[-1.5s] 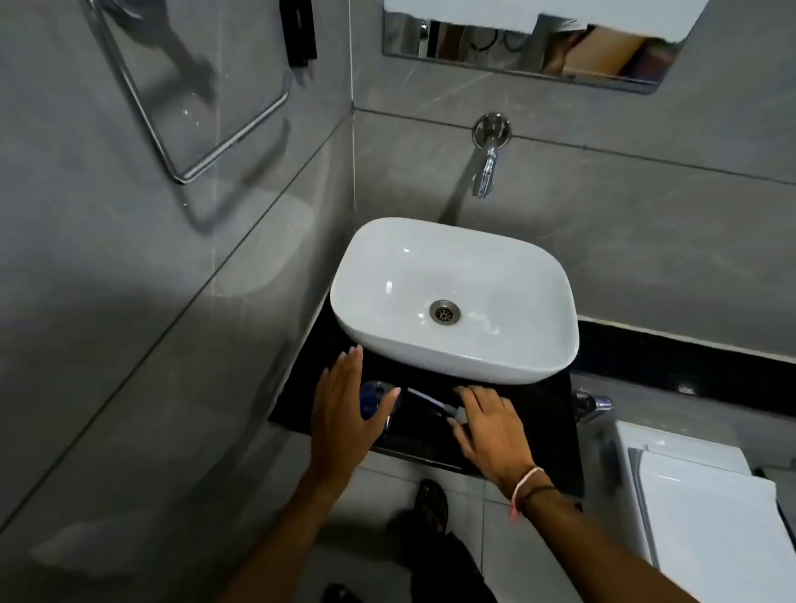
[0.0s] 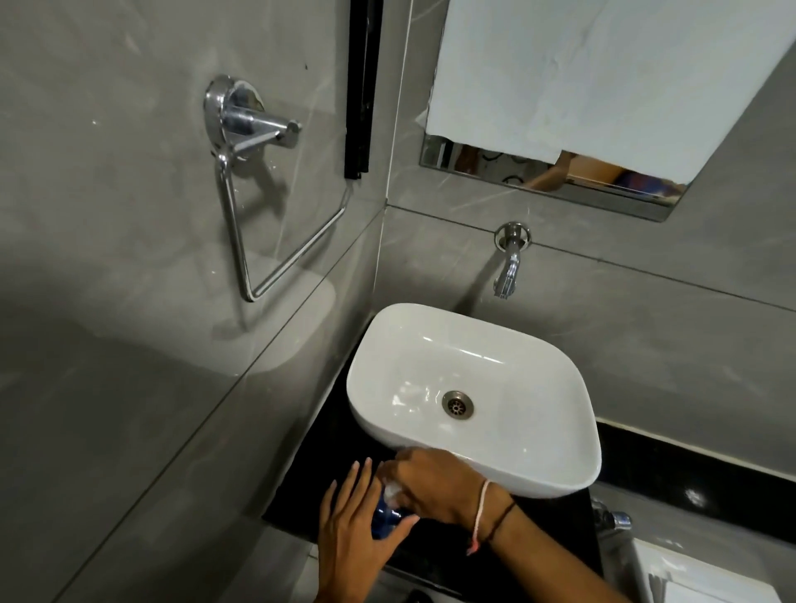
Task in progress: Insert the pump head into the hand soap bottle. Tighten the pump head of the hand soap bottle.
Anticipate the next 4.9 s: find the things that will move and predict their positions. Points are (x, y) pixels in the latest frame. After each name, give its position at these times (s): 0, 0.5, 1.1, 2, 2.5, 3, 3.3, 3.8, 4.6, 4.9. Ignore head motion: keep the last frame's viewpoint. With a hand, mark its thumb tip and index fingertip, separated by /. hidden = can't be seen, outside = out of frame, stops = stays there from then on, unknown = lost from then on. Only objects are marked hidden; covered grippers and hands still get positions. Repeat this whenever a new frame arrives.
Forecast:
left hand: (415, 520)/(382, 480) (407, 529)/(379, 475) (408, 528)/(377, 474) (404, 524)/(378, 480) (400, 525)/(378, 485) (399, 526)/(379, 486) (412, 526)/(376, 482) (411, 530)/(379, 487) (413, 523)/(378, 481) (404, 515)/(372, 472)
right hand: (394, 495)/(393, 477) (396, 520)/(403, 498) (388, 512)/(391, 485) (381, 505)/(387, 476) (383, 503)/(380, 476) (381, 509)/(389, 463) (398, 493)/(375, 473) (378, 490)/(391, 469) (398, 507)/(390, 474) (437, 469)/(454, 427)

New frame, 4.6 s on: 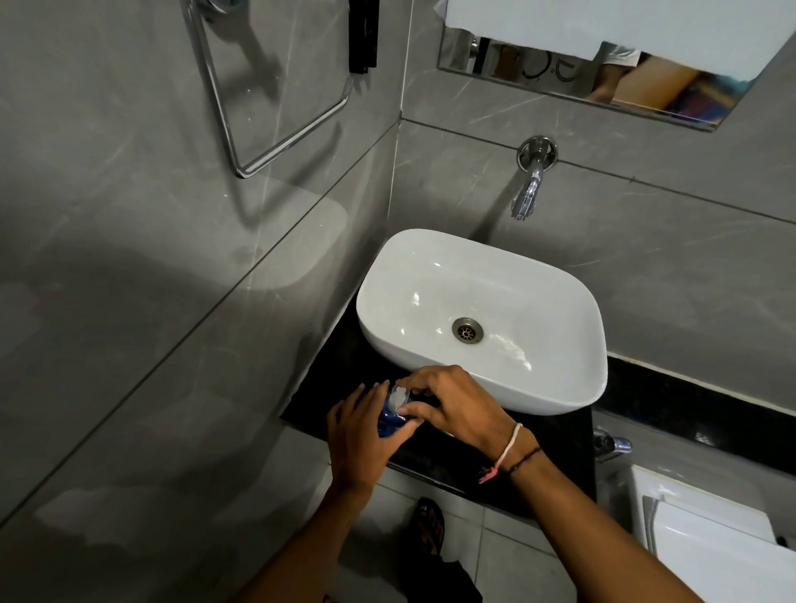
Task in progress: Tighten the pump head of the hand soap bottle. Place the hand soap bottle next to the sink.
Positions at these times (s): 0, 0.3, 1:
blue hand soap bottle: (391, 420) (388, 409) (338, 376)
white pump head with tube: (398, 397) (391, 391) (337, 362)
left hand: (416, 427)/(385, 390) (408, 420)/(379, 383) (364, 375)/(325, 329)
right hand: (400, 408)/(394, 381) (440, 379)/(460, 343) (482, 388)/(507, 357)

